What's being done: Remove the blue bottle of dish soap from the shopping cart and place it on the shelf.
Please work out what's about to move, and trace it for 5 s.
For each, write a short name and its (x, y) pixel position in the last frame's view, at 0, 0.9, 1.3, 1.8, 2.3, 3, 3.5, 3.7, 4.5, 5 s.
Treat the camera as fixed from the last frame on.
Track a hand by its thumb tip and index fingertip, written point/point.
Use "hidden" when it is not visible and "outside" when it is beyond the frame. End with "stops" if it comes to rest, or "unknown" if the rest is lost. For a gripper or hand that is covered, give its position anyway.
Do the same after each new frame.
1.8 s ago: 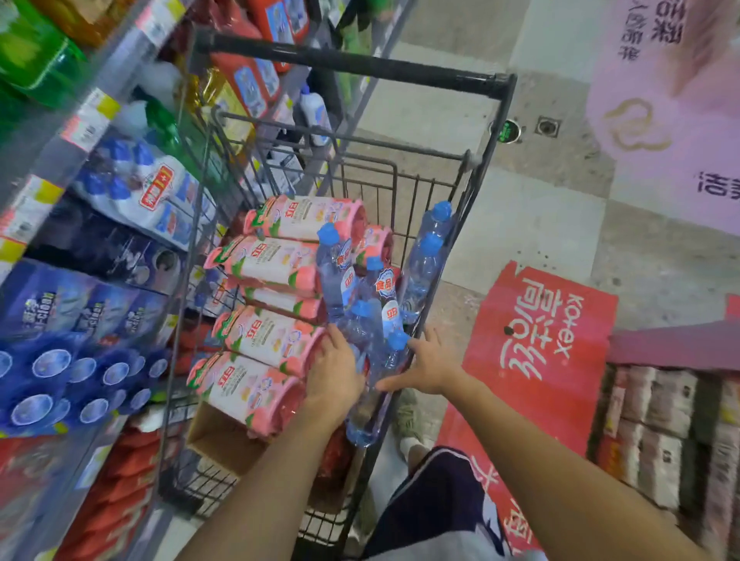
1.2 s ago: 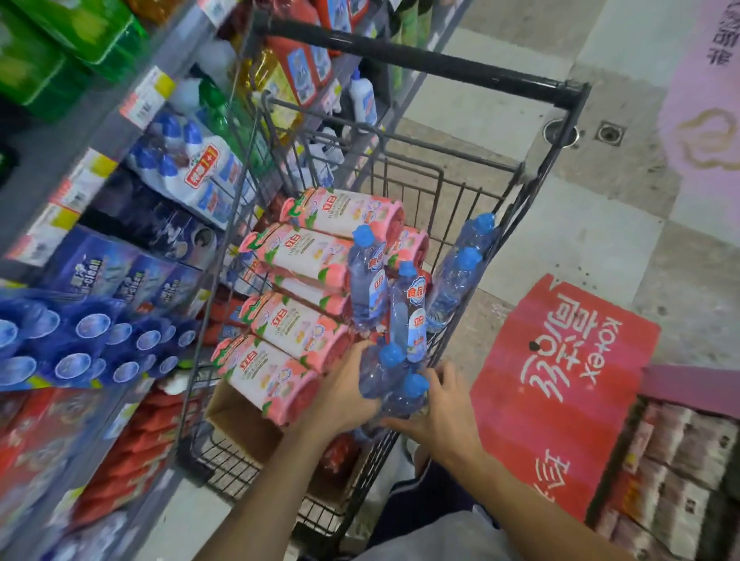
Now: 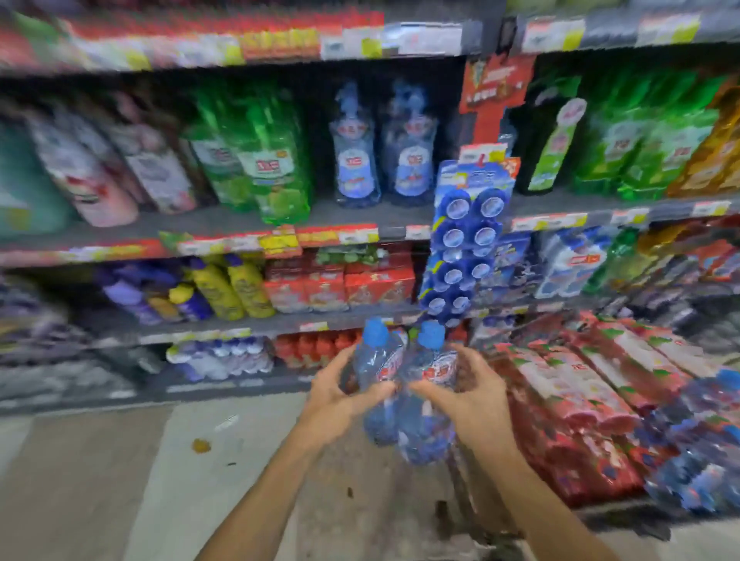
blue dish soap bottle: (379, 382) outside outside outside outside outside outside outside outside outside
blue dish soap bottle: (427, 393) outside outside outside outside outside outside outside outside outside
left hand: (394, 391)/(377, 348) outside outside outside outside outside outside outside outside outside
right hand: (411, 389)/(435, 352) outside outside outside outside outside outside outside outside outside

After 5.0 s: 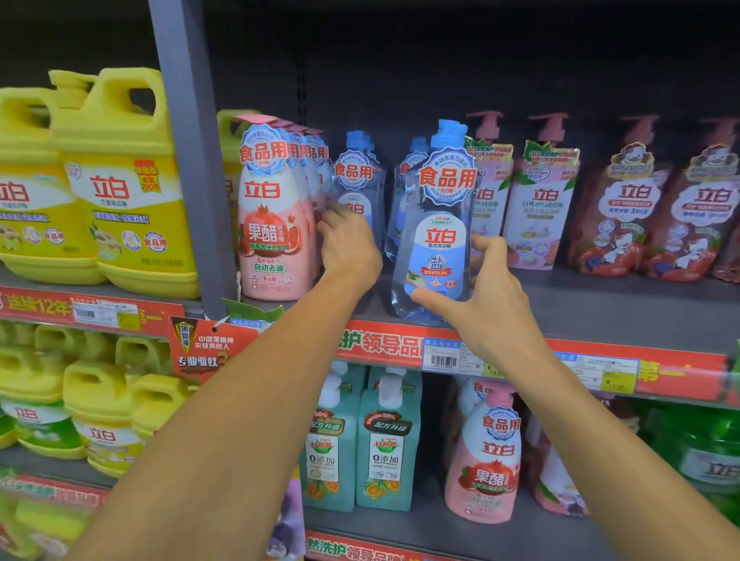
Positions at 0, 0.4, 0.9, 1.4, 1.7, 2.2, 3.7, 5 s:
blue dish soap bottle: (435, 226) (438, 227) (443, 225) (435, 228) (422, 220) (419, 210) (401, 209) hidden
left hand: (372, 242)/(334, 209) (376, 247)/(328, 201) (380, 260)/(349, 244) (369, 296)/(347, 319) (367, 297)/(349, 317) (363, 294)/(347, 315) (361, 303)/(347, 309) unknown
right hand: (409, 292)/(461, 246) (412, 295)/(464, 254) (415, 295)/(466, 255) (409, 294)/(458, 262) (404, 278)/(446, 251) (403, 260)/(442, 232) (443, 342)/(473, 301) unknown

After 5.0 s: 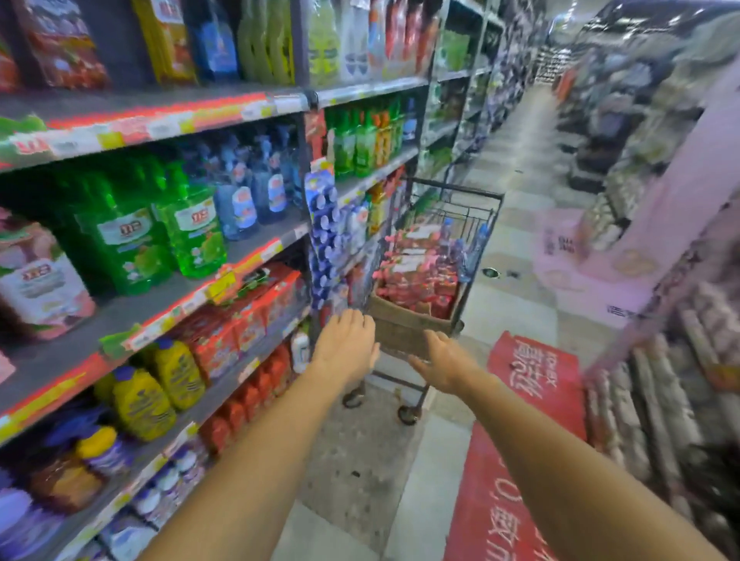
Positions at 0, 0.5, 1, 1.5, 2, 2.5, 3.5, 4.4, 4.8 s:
blue dish soap bottle: hidden hidden (464, 264) (464, 264) (464, 264) (460, 267) (460, 271) (416, 264) (386, 307)
blue dish soap bottle: hidden hidden hidden (486, 242) (486, 242) (485, 243) (475, 246) (441, 225) (404, 256)
left hand: (378, 339)/(365, 322) (485, 302)/(473, 291) (493, 263)/(485, 260) (485, 239)/(478, 238) (485, 243)/(478, 243) (476, 253)/(457, 243) (474, 256)/(463, 248) (443, 246)/(420, 238) (423, 282)/(395, 277)
right hand: (406, 354)/(425, 333) (502, 315)/(514, 301) (509, 285)/(518, 277) (497, 253)/(503, 251) (494, 235)/(505, 229) (483, 245)/(484, 238) (476, 251)/(472, 245) (436, 231)/(425, 219) (400, 264)/(387, 241)

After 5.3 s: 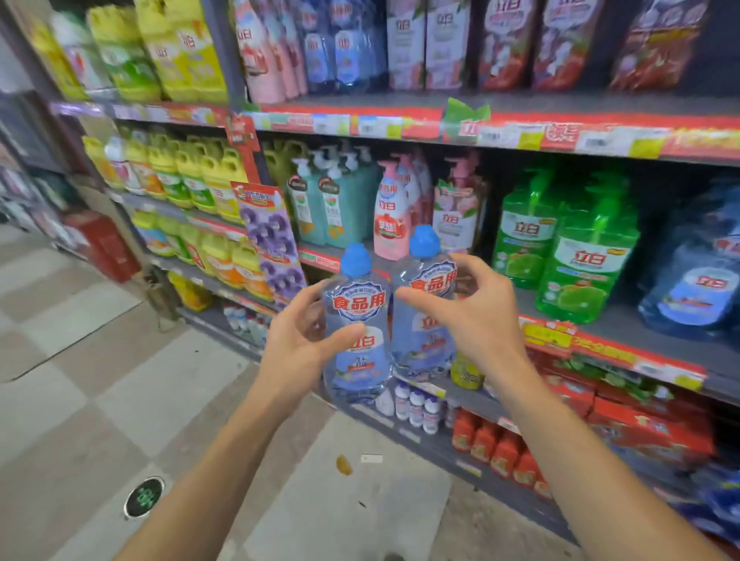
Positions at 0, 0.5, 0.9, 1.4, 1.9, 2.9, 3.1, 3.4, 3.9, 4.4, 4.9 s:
blue dish soap bottle: (356, 326) (315, 182) (286, 98) (272, 21) (289, 38) (292, 43) (295, 50) (296, 47) (296, 44) (305, 39) (308, 36)
blue dish soap bottle: (422, 305) (364, 159) (328, 79) (300, 16) (298, 30) (305, 34) (308, 41) (303, 35) stops
left hand: (362, 331)/(346, 282) (316, 170)/(312, 147) (288, 84)/(285, 66) (265, 8)/outside (281, 28)/(288, 11) (297, 35)/(282, 10) (303, 50)/(291, 41) (304, 63)/(277, 42) (305, 64)/(279, 43) (315, 65)/(290, 49) (317, 63)/(294, 50)
right hand: (399, 291)/(427, 265) (343, 138)/(372, 138) (307, 50)/(329, 56) outside (286, 8)/(323, 10) (292, 9)/(334, 9) (302, 37)/(337, 21) (312, 72)/(334, 53) stops

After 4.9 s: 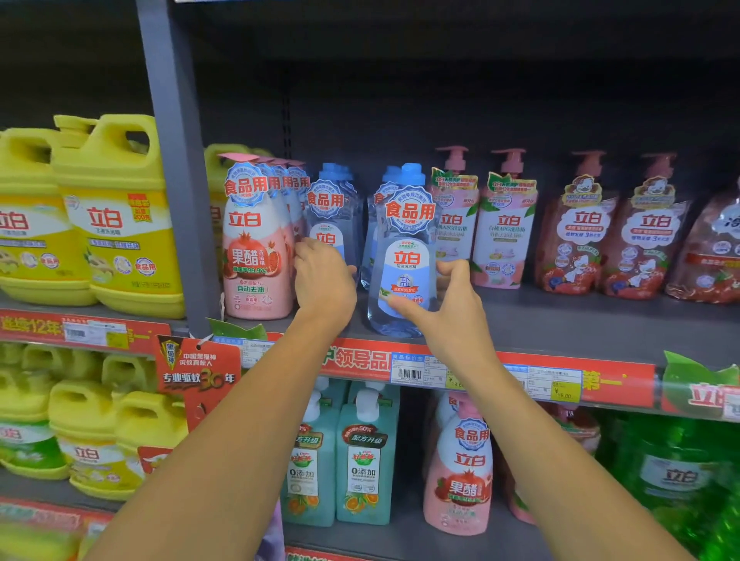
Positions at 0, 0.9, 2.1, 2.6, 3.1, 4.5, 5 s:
blue dish soap bottle: (404, 254) (404, 256) (374, 238) (363, 239) (353, 236) hidden hidden
left hand: (351, 264)/(308, 243) (353, 324)/(320, 339) (358, 322)/(323, 342) (356, 323)/(324, 342) (340, 322)/(317, 330) unknown
right hand: (387, 299)/(427, 272) (388, 303)/(429, 286) (380, 290)/(414, 275) (377, 284)/(409, 282) (386, 406)/(446, 353) unknown

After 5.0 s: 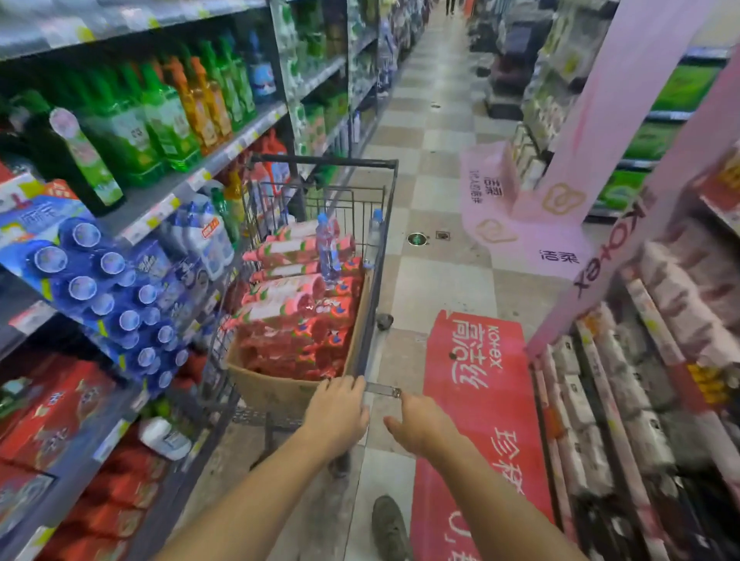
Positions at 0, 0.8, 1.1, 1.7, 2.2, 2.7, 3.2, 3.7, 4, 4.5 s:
blue dish soap bottle: (327, 248) (327, 248) (327, 248) (328, 252) (339, 248) (343, 251) (337, 251) (332, 255) (334, 265) (303, 348)
blue dish soap bottle: (373, 237) (373, 237) (373, 237) (372, 238) (371, 242) (367, 248) (359, 251) (359, 240) (348, 240) (300, 297)
left hand: (368, 401)/(363, 374) (364, 254)/(354, 251) (349, 227)/(339, 229) (336, 232)/(315, 230) (353, 230)/(333, 228) (354, 237)/(339, 228) (353, 236)/(335, 230) (343, 235)/(326, 232) (341, 238)/(323, 235) (298, 314)/(276, 323)
right hand: (386, 413)/(402, 392) (379, 262)/(386, 260) (369, 228)/(376, 229) (368, 225)/(380, 212) (366, 231)/(377, 218) (370, 242)/(377, 230) (363, 241)/(363, 231) (357, 226)/(355, 220) (344, 221)/(339, 218) (302, 276)/(283, 272)

